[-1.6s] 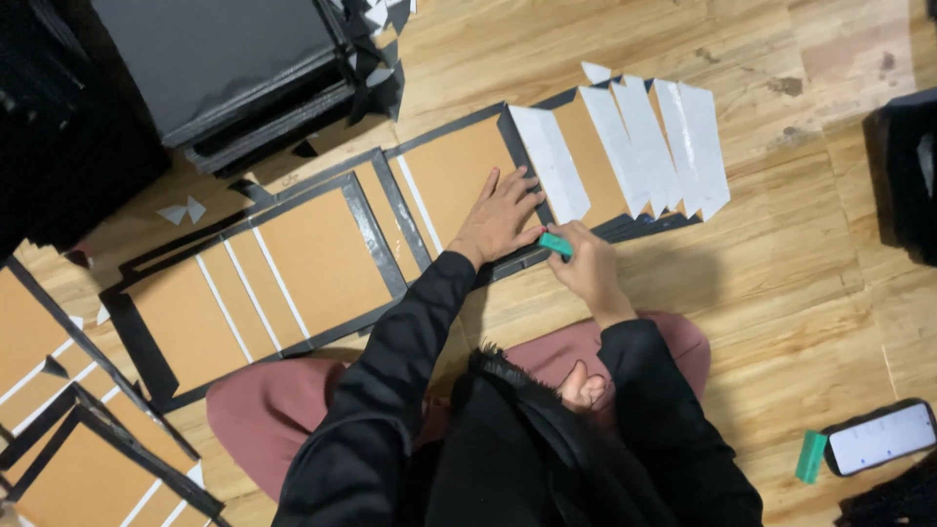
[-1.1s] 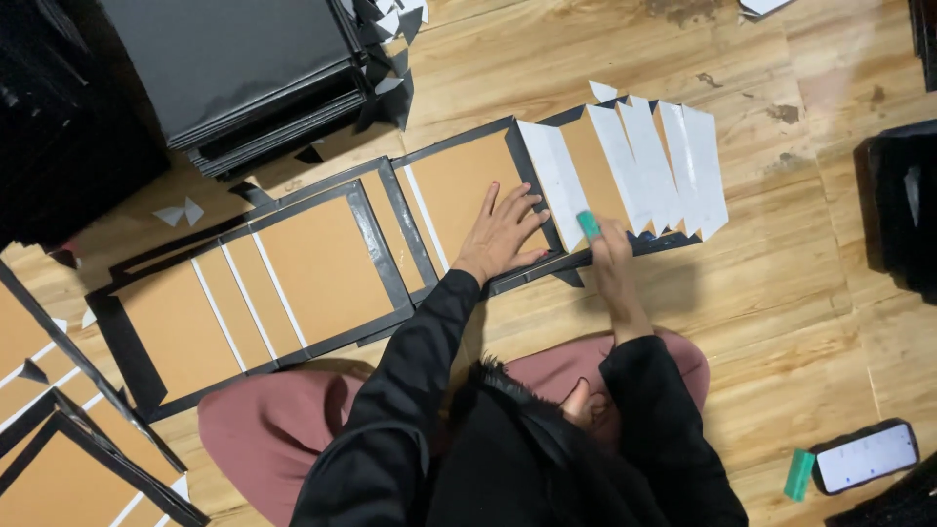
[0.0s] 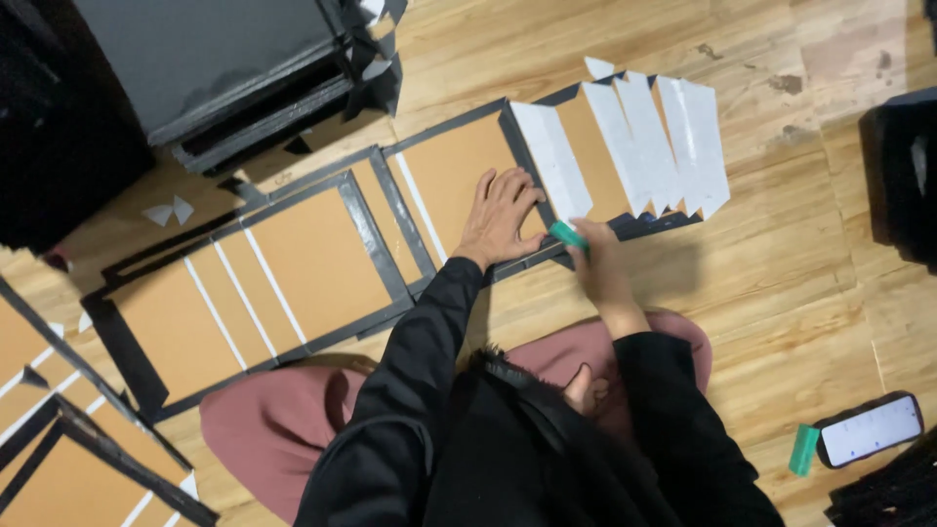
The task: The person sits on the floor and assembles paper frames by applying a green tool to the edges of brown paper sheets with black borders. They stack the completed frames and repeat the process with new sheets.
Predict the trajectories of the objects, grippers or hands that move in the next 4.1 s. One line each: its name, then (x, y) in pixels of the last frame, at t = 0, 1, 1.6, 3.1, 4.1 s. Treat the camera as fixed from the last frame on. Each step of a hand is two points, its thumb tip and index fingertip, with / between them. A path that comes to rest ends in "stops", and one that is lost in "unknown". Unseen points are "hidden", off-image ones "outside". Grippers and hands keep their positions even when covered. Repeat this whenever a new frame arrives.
green plastic folding tool: (568, 236) (516, 131) (570, 173) (590, 226) (523, 249)
brown sheet with black border: (549, 158) (549, 158) (538, 167) (445, 204) (439, 197)
left hand: (544, 236)/(539, 198) (544, 231)/(535, 199) (530, 248)/(532, 213) (512, 251)/(554, 193) (488, 239)/(507, 208)
right hand: (566, 242)/(567, 221) (525, 147)/(525, 127) (545, 181)/(573, 174) (575, 209)/(566, 207) (524, 255)/(530, 240)

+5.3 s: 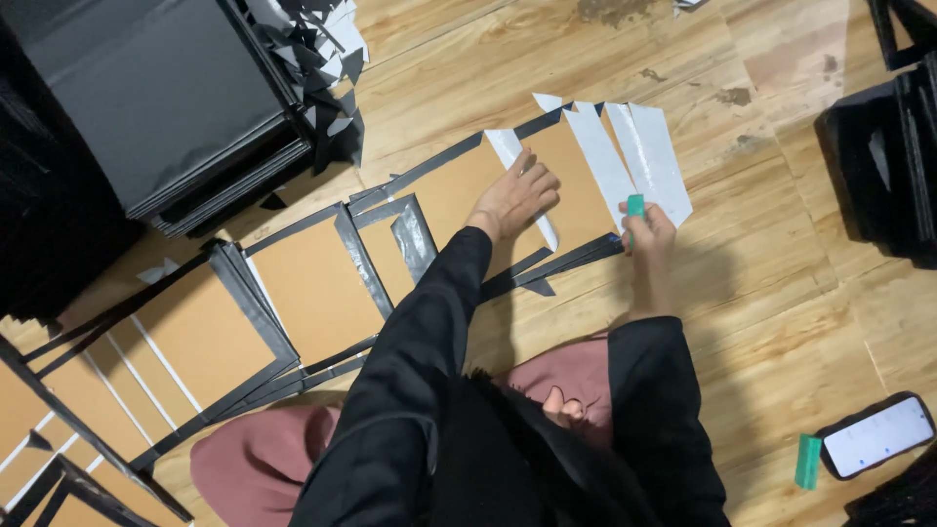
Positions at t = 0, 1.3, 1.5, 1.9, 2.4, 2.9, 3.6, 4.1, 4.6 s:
green plastic folding tool: (635, 206) (530, 256) (561, 247) (632, 206) (628, 206) (629, 211) (581, 244) (610, 211) (549, 143)
brown sheet with black border: (461, 205) (449, 200) (450, 207) (446, 227) stops
brown sheet with black border: (578, 183) (578, 183) (578, 183) (578, 183) (542, 178) (523, 191) (497, 198) stops
left hand: (519, 217)/(547, 194) (495, 239)/(519, 206) (497, 251)/(517, 221) (501, 234)/(503, 223) (598, 194)/(623, 181) (571, 220)/(593, 197) (553, 235)/(599, 201) (561, 230)/(578, 211) (561, 226)/(567, 217)
right hand: (624, 218)/(622, 210) (537, 268)/(537, 253) (569, 259)/(571, 242) (614, 216)/(633, 208) (622, 225)/(627, 214) (622, 218)/(624, 216) (577, 254)/(583, 240) (602, 222)/(615, 207) (557, 157)/(557, 140)

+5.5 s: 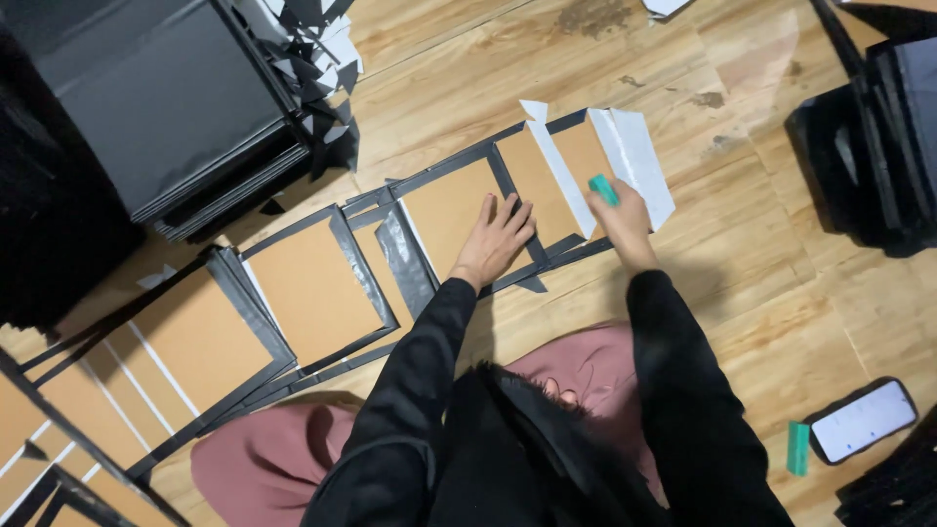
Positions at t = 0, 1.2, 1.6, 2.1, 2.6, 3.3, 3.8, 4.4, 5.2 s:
green plastic folding tool: (603, 189) (622, 199) (609, 203) (517, 160) (550, 233) (663, 194) (628, 207) (558, 172) (599, 253)
brown sheet with black border: (545, 187) (513, 167) (505, 172) (499, 172) (499, 172) (501, 181) (488, 197) stops
brown sheet with black border: (593, 154) (593, 154) (593, 154) (593, 154) (593, 154) (571, 191) (550, 168) (524, 184) (522, 185)
left hand: (519, 235)/(530, 221) (552, 202)/(563, 197) (527, 235)/(552, 204) (526, 227)/(531, 210) (524, 226)/(525, 212) (547, 213)/(542, 205) (596, 204)/(625, 179) (563, 225)/(563, 209) (561, 220)/(566, 192)
right hand: (589, 201)/(599, 192) (608, 210)/(607, 195) (612, 202)/(608, 192) (520, 168)/(523, 157) (557, 242)/(561, 228) (641, 199)/(658, 204) (615, 217)/(628, 212) (560, 181)/(564, 166) (622, 261)/(613, 259)

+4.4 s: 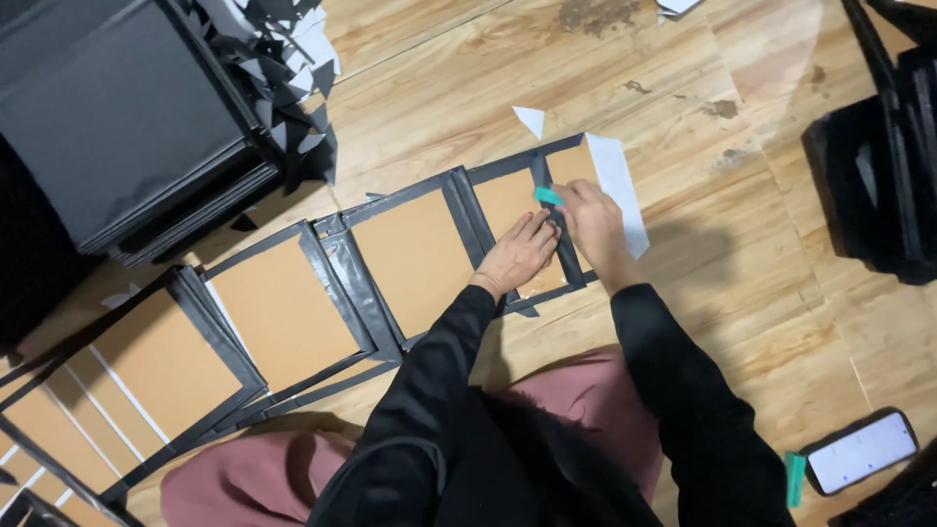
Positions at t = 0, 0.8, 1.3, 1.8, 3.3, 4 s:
green plastic folding tool: (549, 196) (590, 284) (636, 218) (662, 235) (591, 214) (645, 325)
brown sheet with black border: (600, 183) (600, 183) (604, 221) (576, 190) (567, 207) (567, 207)
left hand: (554, 251)/(555, 234) (551, 246)/(557, 217) (574, 228)/(625, 197) (591, 262)/(610, 218) (572, 269)/(579, 235) (542, 283)/(539, 257)
right hand: (551, 206)/(556, 189) (615, 297)/(606, 294) (621, 232)/(639, 226) (668, 233)/(663, 232) (600, 218)/(600, 203) (663, 330)/(651, 320)

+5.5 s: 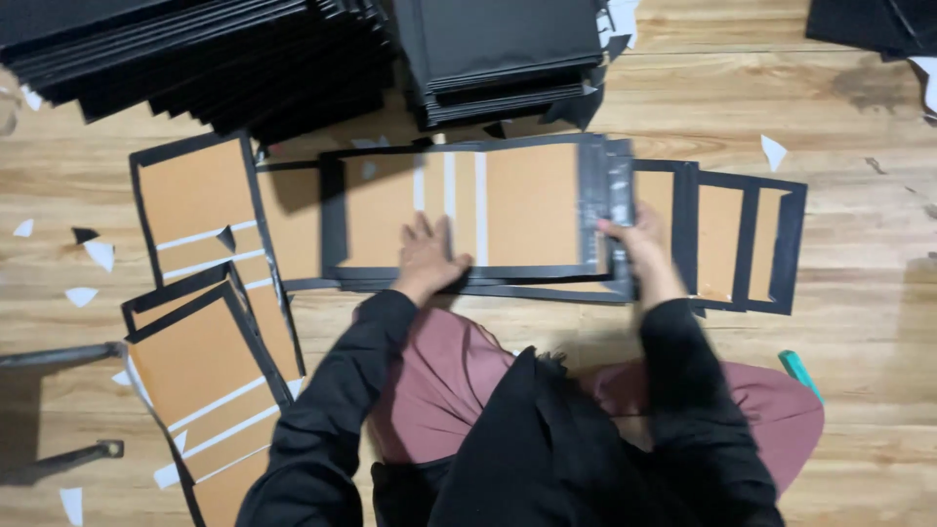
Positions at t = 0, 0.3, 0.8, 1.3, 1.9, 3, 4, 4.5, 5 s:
green plastic folding tool: (798, 373) (798, 373) (798, 373) (798, 373) (798, 373) (815, 343) (753, 275) (712, 242) (815, 358)
brown sheet with black border: (461, 209) (576, 223) (573, 221) (549, 214) (533, 224) (554, 236) stops
left hand: (471, 259)/(445, 218) (539, 239)/(518, 201) (681, 224)/(707, 201) (665, 233)/(705, 202) (623, 197)/(637, 142) (710, 304)/(709, 298) (693, 291)/(717, 278) (703, 292)/(711, 280) (691, 292)/(703, 276)
right hand: (596, 224)/(615, 210) (719, 239)/(730, 227) (718, 228)/(718, 232) (722, 234)/(720, 238) (701, 281)/(718, 258) (804, 344)/(815, 337) (756, 283)/(752, 259) (712, 243)/(717, 227) (729, 263)/(723, 258)

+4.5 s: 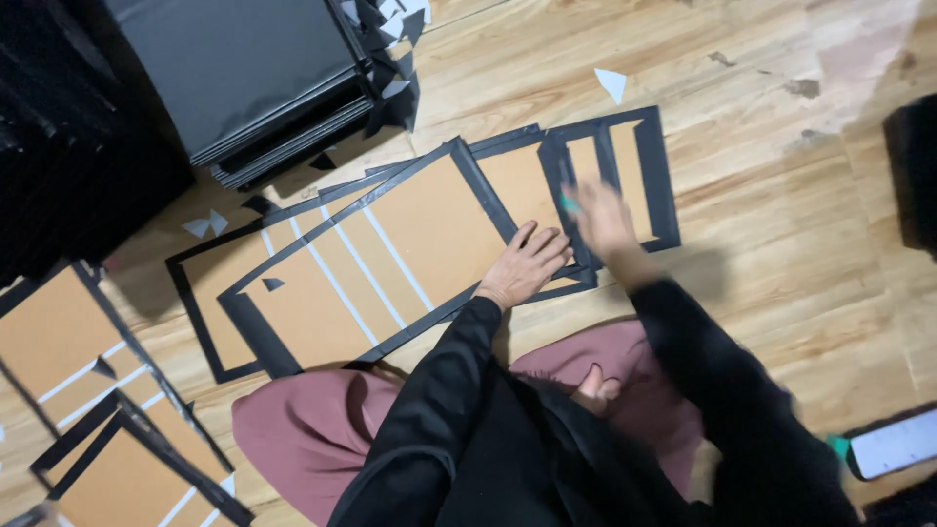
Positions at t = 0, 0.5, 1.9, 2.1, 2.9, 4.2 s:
green plastic folding tool: (570, 205) (703, 289) stops
brown sheet with black border: hidden hidden hidden hidden (343, 266) (431, 260)
left hand: (561, 269)/(567, 252) (550, 272)/(556, 252) (504, 300)/(489, 262) (331, 271)/(362, 262) (225, 319)/(204, 310) (422, 260)/(372, 185)
right hand: (568, 207)/(566, 191) (591, 221)/(588, 216) unknown

